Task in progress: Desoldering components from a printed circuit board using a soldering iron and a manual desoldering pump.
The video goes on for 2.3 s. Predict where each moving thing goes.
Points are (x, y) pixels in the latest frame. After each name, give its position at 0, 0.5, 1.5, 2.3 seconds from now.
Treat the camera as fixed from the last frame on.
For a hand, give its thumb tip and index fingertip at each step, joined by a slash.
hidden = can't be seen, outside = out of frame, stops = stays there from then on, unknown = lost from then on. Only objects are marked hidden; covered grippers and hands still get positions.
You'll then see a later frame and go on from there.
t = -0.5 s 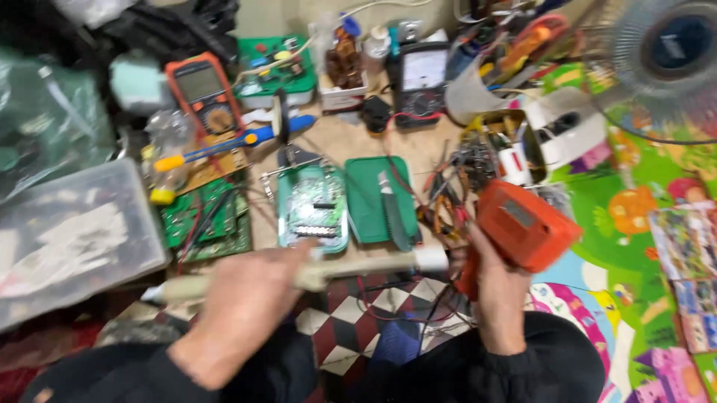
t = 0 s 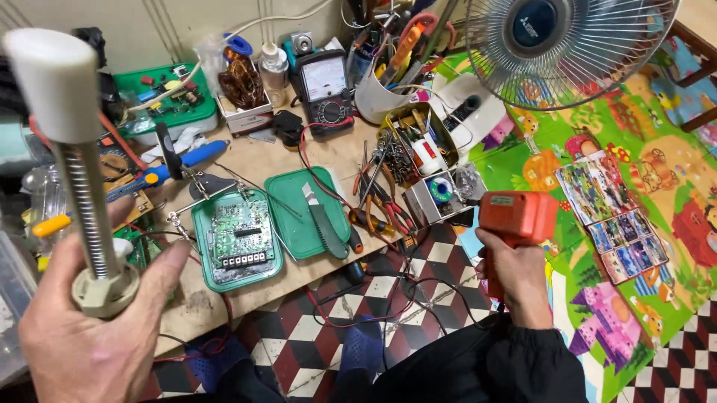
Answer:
beige desoldering pump with white cap: (101, 269) outside (69, 277) (112, 277)
orange soldering gun: (515, 221) (495, 213) (361, 233) (338, 252)
left hand: (182, 263)/(124, 211) (59, 244)/(2, 209) (102, 238)/(92, 240) (151, 236)/(136, 245)
right hand: (483, 233)/(487, 237) (472, 232)/(477, 250) (347, 267)/(351, 250) (327, 280)/(319, 256)

